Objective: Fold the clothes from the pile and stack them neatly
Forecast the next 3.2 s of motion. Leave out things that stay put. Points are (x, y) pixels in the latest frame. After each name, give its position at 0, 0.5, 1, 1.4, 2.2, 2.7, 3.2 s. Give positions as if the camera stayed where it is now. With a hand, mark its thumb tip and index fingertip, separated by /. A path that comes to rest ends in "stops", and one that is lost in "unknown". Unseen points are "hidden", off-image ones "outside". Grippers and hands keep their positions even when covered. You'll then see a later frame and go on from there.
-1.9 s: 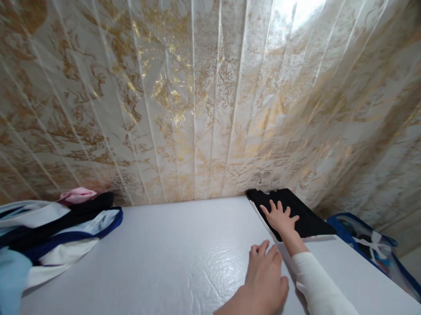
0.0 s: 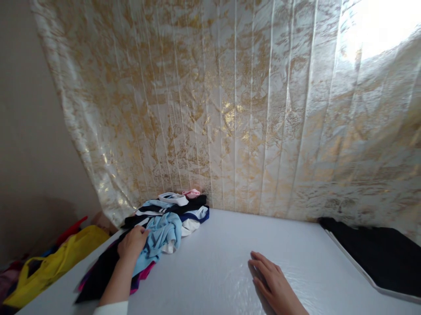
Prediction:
light blue polo shirt with navy sleeves: (158, 236) (240, 250) (281, 291) (303, 307) (284, 282) (285, 247) (302, 216)
left hand: (148, 226)/(146, 229) (268, 288)/(265, 291) outside outside (231, 243)/(226, 257) (209, 195)/(221, 181) (194, 57)/(189, 75)

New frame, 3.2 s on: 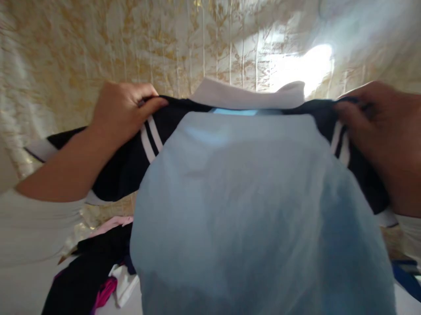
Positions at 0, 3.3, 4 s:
light blue polo shirt with navy sleeves: (253, 214) (229, 300) (227, 305)
left hand: (166, 103)/(162, 109) outside outside
right hand: (339, 111)/(343, 103) outside outside

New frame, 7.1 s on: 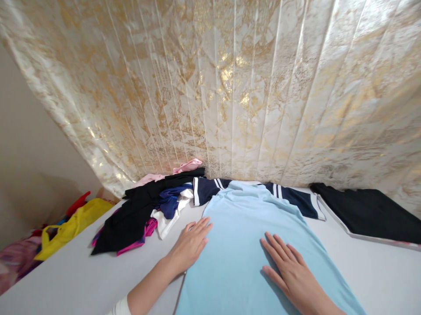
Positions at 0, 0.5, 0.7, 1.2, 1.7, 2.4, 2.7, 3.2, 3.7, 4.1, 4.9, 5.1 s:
light blue polo shirt with navy sleeves: (249, 247) (250, 252) (253, 250) (253, 250) (253, 250) (253, 250) (253, 250) (253, 250) (248, 228) (250, 215) (253, 204) (251, 209)
left hand: (206, 239)/(214, 226) (207, 252)/(213, 234) (207, 250)/(213, 233) (223, 290)/(227, 256) (262, 295)/(267, 260) (266, 275)/(266, 245) (244, 227)/(246, 214) (260, 249)/(266, 238) (288, 286)/(287, 260) (238, 184)/(238, 180) (231, 174)/(232, 173) (233, 179)/(231, 176)
right hand: (263, 269)/(259, 242) (254, 280)/(250, 249) outside/(218, 290) (243, 308)/(233, 268) (283, 254)/(274, 234) (277, 227)/(273, 214) (282, 238)/(281, 221) (293, 218)/(283, 209) (267, 184)/(269, 181) (271, 189)/(274, 187) (281, 182)/(279, 182) (281, 188)/(277, 186)

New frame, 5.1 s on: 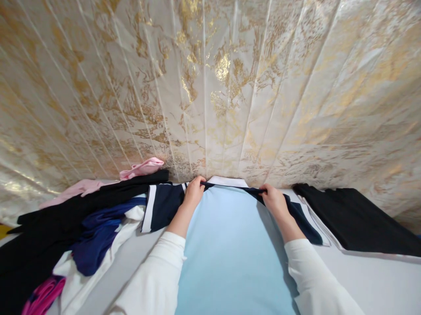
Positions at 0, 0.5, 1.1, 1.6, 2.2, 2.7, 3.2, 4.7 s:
light blue polo shirt with navy sleeves: (232, 252) (227, 251) (229, 290) outside outside outside outside (228, 274)
left hand: (208, 183)/(206, 180) (205, 200)/(211, 190) (199, 242)/(201, 221) (188, 287)/(193, 252) outside/(192, 291) unknown
right hand: (265, 192)/(260, 190) (252, 204)/(247, 193) (255, 242)/(250, 221) (261, 304)/(252, 260) outside/(266, 290) outside outside (282, 207)/(278, 196)

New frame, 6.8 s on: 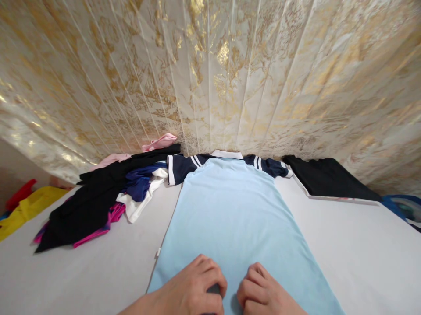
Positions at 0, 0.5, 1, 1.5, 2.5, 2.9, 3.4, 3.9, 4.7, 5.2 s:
light blue polo shirt with navy sleeves: (229, 223) (231, 217) (231, 217) (231, 217) (231, 217) (231, 217) (230, 224) (232, 222) (227, 198) (225, 198)
left hand: outside (248, 308)/(266, 294) (272, 305)/(287, 285) (233, 234)/(236, 215) (209, 217)/(209, 199) (217, 259)/(227, 233) outside/(269, 314) (250, 273)/(257, 258) (217, 190)/(223, 185) (267, 241)/(265, 238)
right hand: outside (277, 243)/(269, 222) (269, 212)/(261, 198) (234, 200)/(228, 189) (276, 224)/(271, 203) (271, 245)/(265, 221) (282, 233)/(270, 223) (265, 228)/(259, 210) (262, 202)/(254, 200) (282, 232)/(284, 239)

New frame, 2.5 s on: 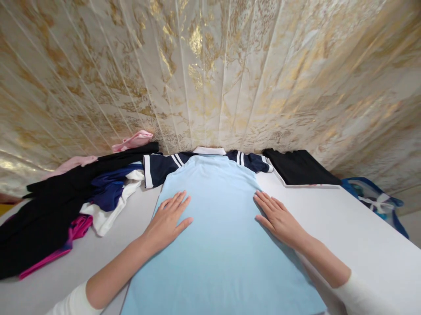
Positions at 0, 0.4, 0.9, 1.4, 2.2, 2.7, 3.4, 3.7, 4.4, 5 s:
light blue polo shirt with navy sleeves: (214, 220) (214, 220) (212, 225) (214, 222) (209, 198) (207, 198) (207, 197) (210, 198) (210, 199) (208, 201)
left hand: (191, 219)/(191, 200) (200, 262)/(210, 234) outside/(252, 308) (233, 271)/(239, 255) (199, 189)/(205, 184) (249, 236)/(247, 233) (225, 239)/(230, 234) (211, 242)/(213, 241) (218, 245)/(217, 248) (198, 249)/(197, 242)
right hand: (257, 218)/(252, 198) (253, 238)/(247, 216) (262, 226)/(252, 217) (247, 222)/(242, 205) (244, 197)/(237, 196) (262, 225)/(264, 231) (262, 226)/(264, 233) (233, 238)/(231, 238) (230, 237)/(230, 245) (221, 247)/(217, 243)

